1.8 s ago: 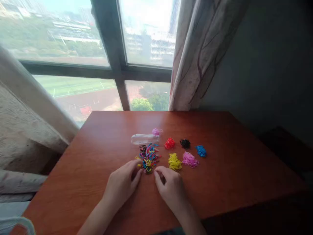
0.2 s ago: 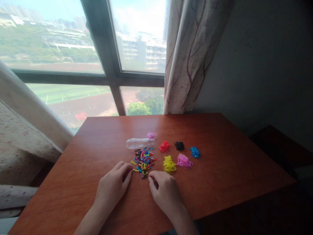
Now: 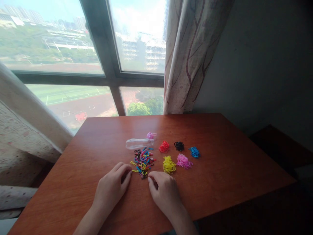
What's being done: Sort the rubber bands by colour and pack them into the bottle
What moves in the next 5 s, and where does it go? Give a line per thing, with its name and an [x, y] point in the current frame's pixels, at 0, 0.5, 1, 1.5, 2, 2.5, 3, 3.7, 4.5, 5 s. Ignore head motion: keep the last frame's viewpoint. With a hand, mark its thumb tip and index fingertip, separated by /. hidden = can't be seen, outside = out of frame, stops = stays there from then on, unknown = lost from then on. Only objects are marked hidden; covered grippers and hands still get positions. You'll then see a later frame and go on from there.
yellow rubber band: [134, 171] [162, 164] [164, 159] hidden hidden hidden hidden hidden hidden hidden
yellow rubber band: hidden hidden hidden hidden hidden hidden [144, 175] [144, 175] [148, 177] [145, 183]
left hand: [130, 171]/[131, 173] [156, 162]/[158, 165] [158, 159]/[159, 162] [137, 175]/[141, 175] [142, 179]/[142, 182] [138, 176]/[139, 176] [138, 175]/[139, 175] [141, 174]/[142, 176] stops

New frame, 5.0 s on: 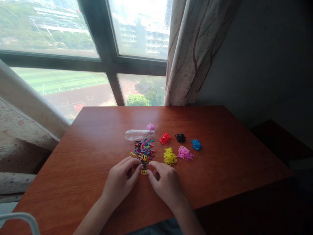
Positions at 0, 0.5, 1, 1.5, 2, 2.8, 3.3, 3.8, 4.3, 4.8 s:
black rubber band: [145, 165] [146, 165] [144, 165] [153, 153] [180, 136] hidden hidden hidden hidden hidden
left hand: [141, 166]/[142, 167] [143, 167]/[145, 168] [140, 166]/[141, 167] [149, 155]/[150, 155] [178, 135]/[179, 136] [163, 138]/[164, 138] [139, 164]/[143, 164] [139, 174]/[144, 172] stops
right hand: [149, 171]/[148, 168] [151, 169]/[148, 167] [153, 169]/[150, 170] [151, 171]/[148, 171] [152, 172]/[146, 171] [151, 169]/[149, 168] [149, 173]/[147, 173] [150, 173]/[145, 172] [150, 173]/[146, 174] [152, 169]/[149, 170]

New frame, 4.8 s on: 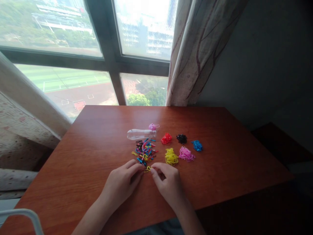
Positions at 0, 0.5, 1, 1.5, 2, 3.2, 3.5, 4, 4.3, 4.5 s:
yellow rubber band: [149, 168] [172, 157] [172, 156] hidden hidden hidden hidden hidden hidden hidden
yellow rubber band: [145, 172] [146, 171] [146, 171] [146, 172] [145, 172] [146, 171] [147, 170] [149, 168] [166, 158] [174, 156]
black rubber band: hidden [147, 168] [147, 168] [147, 168] [147, 168] [185, 138] [184, 138] hidden hidden hidden
left hand: [140, 172]/[144, 172] [142, 172]/[145, 172] [142, 172]/[144, 172] [141, 172]/[144, 170] [140, 171]/[144, 172] [141, 171]/[144, 171] [141, 172]/[144, 172] [142, 170]/[145, 171] [163, 160]/[163, 163] [170, 158]/[170, 160]
right hand: [153, 169]/[150, 170] [175, 158]/[173, 158] [175, 158]/[174, 157] [165, 166]/[162, 164] [152, 169]/[148, 169] [188, 138]/[187, 138] [187, 137]/[186, 137] [173, 161]/[169, 161] [163, 178]/[159, 181] [164, 178]/[162, 185]

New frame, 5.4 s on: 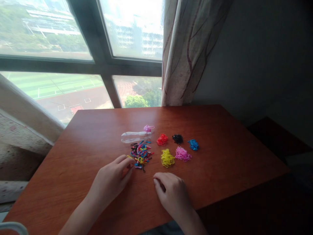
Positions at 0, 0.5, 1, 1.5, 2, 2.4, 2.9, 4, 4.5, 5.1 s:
pink rubber band: [139, 168] [139, 168] [139, 169] [137, 167] [139, 168] [139, 169] [175, 154] [187, 148] stops
left hand: [130, 167]/[134, 166] [134, 170]/[136, 171] [135, 170]/[137, 171] [134, 169]/[135, 171] [134, 171]/[136, 172] [134, 171]/[137, 171] [169, 155]/[170, 157] [143, 162]/[146, 162] [133, 174]/[136, 173] [133, 173]/[137, 173]
right hand: [159, 180]/[154, 182] [151, 173]/[147, 175] [151, 174]/[147, 175] [152, 174]/[147, 175] [149, 174]/[147, 174] [149, 174]/[146, 174] [153, 176]/[151, 178] [153, 174]/[149, 176] [193, 151]/[189, 150] [191, 147]/[187, 146]

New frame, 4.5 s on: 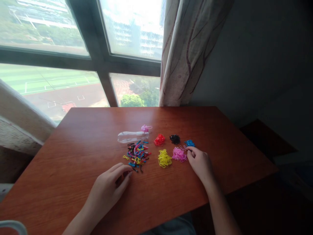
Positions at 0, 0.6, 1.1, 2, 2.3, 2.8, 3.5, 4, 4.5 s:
black rubber band: [141, 170] [141, 170] [141, 170] [141, 170] [141, 170] [142, 169] [159, 162] [177, 140] [175, 140]
right hand: [189, 152]/[186, 150] [188, 147]/[184, 146] [189, 149]/[183, 150] [190, 151]/[186, 152] [155, 174]/[152, 175] [146, 173]/[144, 173] [163, 167]/[161, 169] [181, 140]/[180, 141] [178, 141]/[177, 141]

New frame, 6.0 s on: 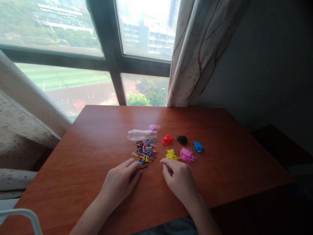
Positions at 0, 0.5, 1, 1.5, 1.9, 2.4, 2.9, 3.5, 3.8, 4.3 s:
black rubber band: [144, 166] [155, 157] [184, 138] [181, 134] hidden hidden hidden hidden hidden hidden
blue rubber band: hidden hidden hidden hidden [140, 163] [140, 163] [142, 166] [143, 167] [144, 169] [157, 168]
left hand: [139, 170]/[144, 168] [149, 159]/[153, 160] [181, 138]/[180, 140] [178, 135]/[180, 137] [165, 138]/[166, 138] [134, 162]/[136, 161] [138, 166]/[140, 166] [139, 168]/[139, 170] stops
right hand: [166, 166]/[159, 164] [159, 176]/[152, 174] [159, 176]/[151, 173] [159, 176]/[151, 174] [159, 176]/[152, 174] [148, 170]/[146, 167] [148, 170]/[146, 171] [148, 169]/[146, 170] [150, 171]/[147, 174] [163, 169]/[160, 172]

